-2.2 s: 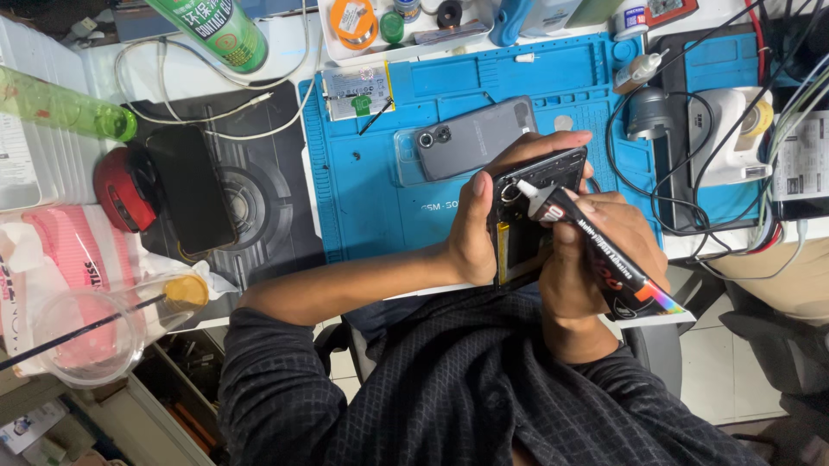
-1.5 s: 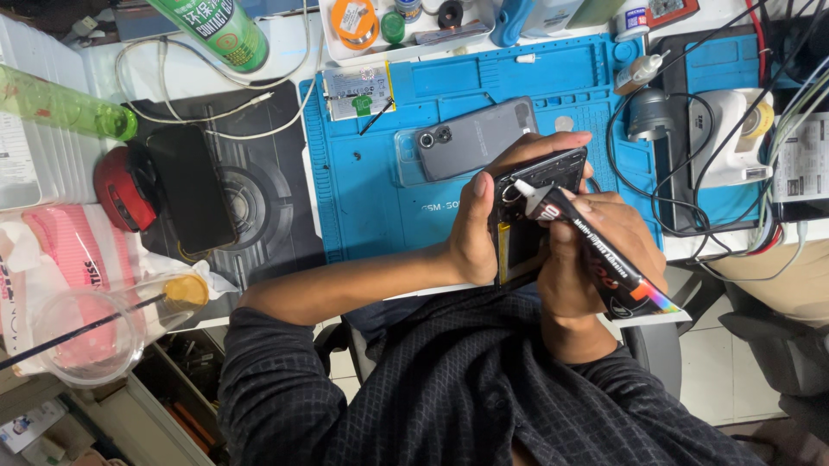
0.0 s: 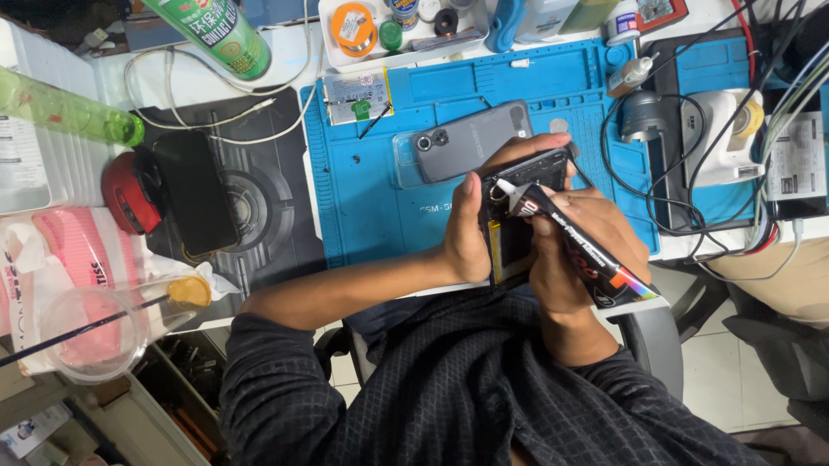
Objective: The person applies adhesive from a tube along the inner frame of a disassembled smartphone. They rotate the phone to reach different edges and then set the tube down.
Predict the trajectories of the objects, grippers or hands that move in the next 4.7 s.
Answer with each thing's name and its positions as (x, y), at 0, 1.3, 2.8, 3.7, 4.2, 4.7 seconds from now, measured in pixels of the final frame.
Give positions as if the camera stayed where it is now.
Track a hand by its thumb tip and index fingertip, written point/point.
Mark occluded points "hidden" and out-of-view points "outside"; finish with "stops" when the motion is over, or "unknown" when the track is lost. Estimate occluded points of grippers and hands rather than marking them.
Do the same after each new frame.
black smartphone with back removed: (525, 217) (513, 213) (497, 211) stops
black adhesive tube with white nozzle: (582, 245) (566, 236) (559, 233) (562, 234) (564, 234) (570, 233)
left hand: (461, 174)/(558, 150) (447, 171)/(542, 145) (433, 173)/(525, 143) stops
right hand: (539, 213)/(559, 201) (526, 204)/(542, 193) (520, 202)/(534, 189) (522, 204)/(539, 191) (526, 203)/(542, 194) (535, 192)/(549, 189)

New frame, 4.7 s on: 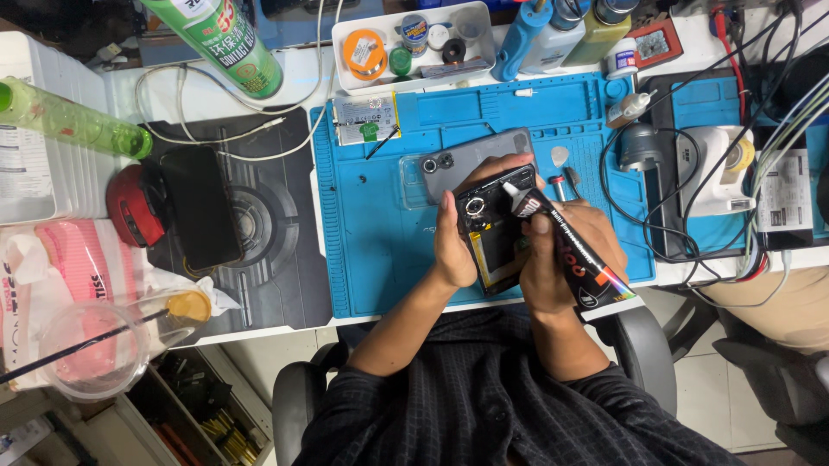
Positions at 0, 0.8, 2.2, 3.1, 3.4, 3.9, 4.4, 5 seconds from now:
black adhesive tube with white nozzle: (570, 250) (567, 250) (572, 249) (576, 248) (578, 250) (585, 249) stops
right hand: (537, 210)/(551, 207) (530, 216)/(541, 206) (544, 217)/(553, 212) (548, 215)/(554, 213) (547, 218)/(558, 213) (555, 213)/(565, 210) stops

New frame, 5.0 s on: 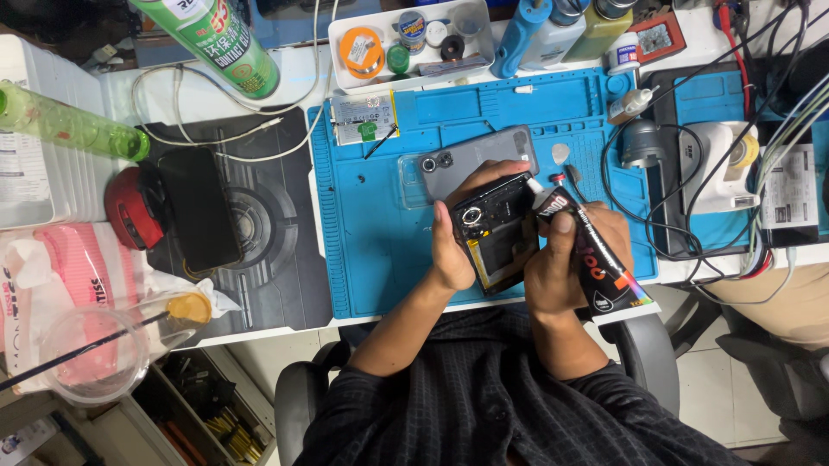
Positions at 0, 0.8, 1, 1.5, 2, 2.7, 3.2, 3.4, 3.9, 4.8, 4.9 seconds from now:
black adhesive tube with white nozzle: (591, 249) (599, 252) (634, 238) (613, 238) (590, 243) (587, 247) stops
left hand: (426, 201)/(523, 175) (434, 203)/(525, 175) (437, 198)/(522, 163) (429, 189)/(518, 157) (431, 199)/(510, 157) (432, 198)/(510, 157) (432, 197)/(513, 161) (429, 197)/(507, 160) (434, 196)/(510, 163) (428, 193)/(506, 156) (428, 192)/(507, 156)
right hand: (558, 214)/(558, 213) (567, 217)/(564, 216) (614, 218)/(618, 194) (565, 204)/(600, 182) (547, 195)/(576, 191) (547, 200)/(577, 198) (548, 199)/(575, 202) (550, 198)/(571, 198) stops

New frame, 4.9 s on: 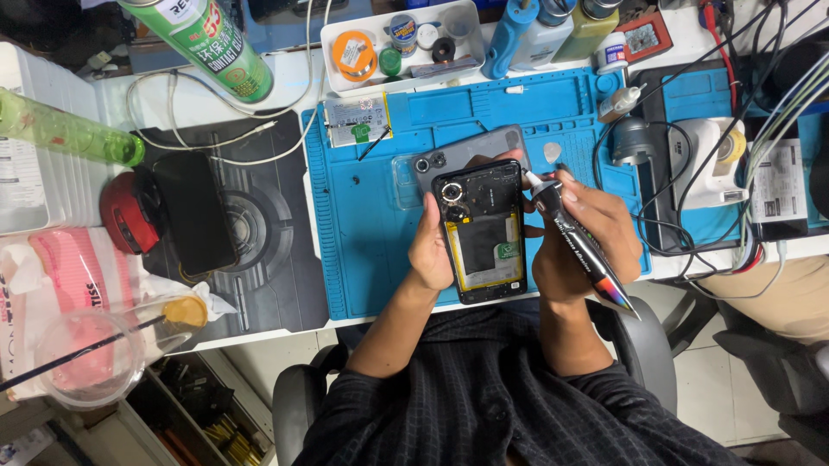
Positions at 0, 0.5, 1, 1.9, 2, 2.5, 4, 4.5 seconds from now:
black adhesive tube with white nozzle: (578, 243) (576, 246) (577, 247) (573, 251) (574, 250) (573, 252) (567, 257) (566, 261)
left hand: (423, 191)/(501, 155) (423, 191)/(495, 153) (424, 192)/(490, 154) (419, 188)/(482, 150) (419, 187)/(488, 153) (419, 183)/(493, 151) (415, 180)/(490, 154) (413, 179)/(484, 151)
right hand: (548, 192)/(568, 195) (544, 198)/(564, 196) (548, 195)/(566, 199) (550, 200)/(564, 201) (552, 203)/(562, 200) (552, 206)/(563, 203) (541, 206)/(557, 210) (543, 210)/(557, 213)

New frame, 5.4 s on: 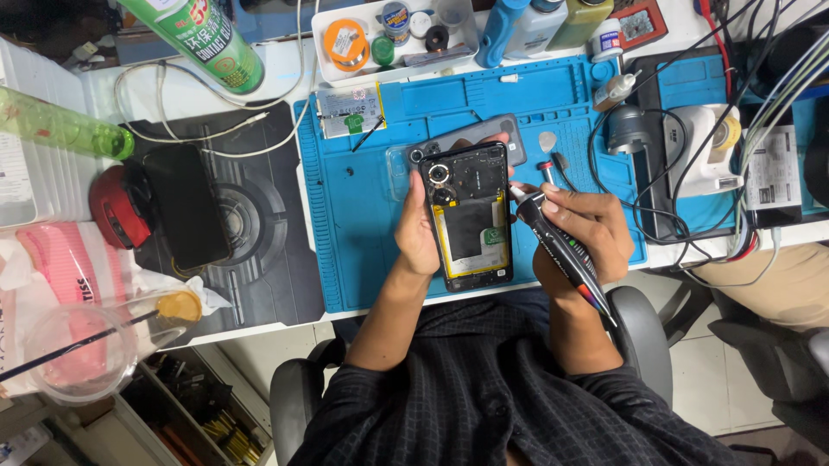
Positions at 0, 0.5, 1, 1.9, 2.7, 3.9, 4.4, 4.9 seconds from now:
black smartphone with back removed: (470, 217) (470, 215) (470, 214) (466, 213) (463, 211) (447, 197) (485, 198) (496, 206)
black adhesive tube with white nozzle: (562, 254) (561, 258) (559, 259) (557, 266) (560, 269) (579, 259) (632, 136) (624, 217)
left hand: (410, 169)/(483, 142) (409, 167)/(484, 148) (408, 165)/(483, 144) (405, 162)/(480, 141) (401, 158)/(476, 136) (362, 179)/(437, 122) (368, 195)/(491, 148) (407, 206)/(501, 174)
right hand: (539, 202)/(553, 206) (533, 208)/(551, 207) (537, 216)/(547, 213) (531, 219)/(543, 223) (530, 225)/(548, 226) (551, 222)/(570, 216) (600, 112)/(602, 98) (582, 183)/(606, 175)

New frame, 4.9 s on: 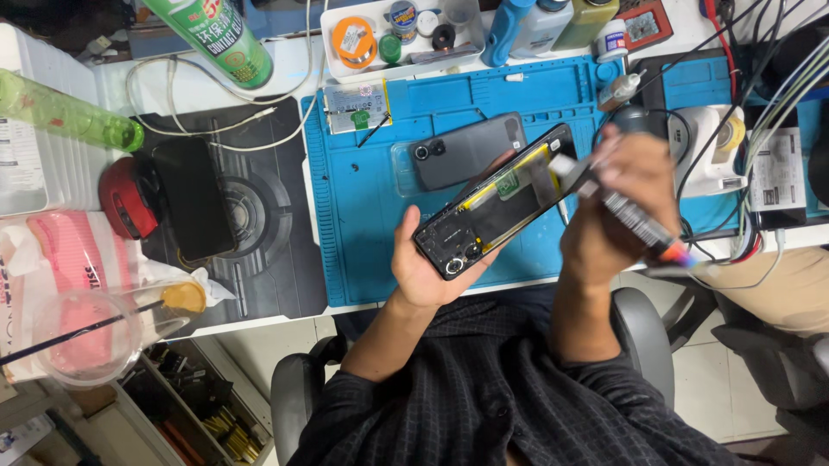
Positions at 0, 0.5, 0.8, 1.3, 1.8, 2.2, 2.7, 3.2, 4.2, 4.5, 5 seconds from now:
black adhesive tube with white nozzle: (624, 212) (572, 254) (568, 255) (566, 254) (573, 246) (573, 247) (574, 247) (575, 248) (579, 245) stops
left hand: (409, 203)/(502, 171) (412, 215)/(510, 154) stops
right hand: (583, 178)/(607, 171) (516, 216)/(539, 209) (513, 220)/(536, 213) (516, 216)/(537, 209) (523, 207)/(545, 200) (524, 205)/(543, 201) (525, 205)/(545, 199) (526, 208)/(545, 201) (535, 206)/(552, 197) (540, 194)/(557, 193) (538, 201)/(555, 197)

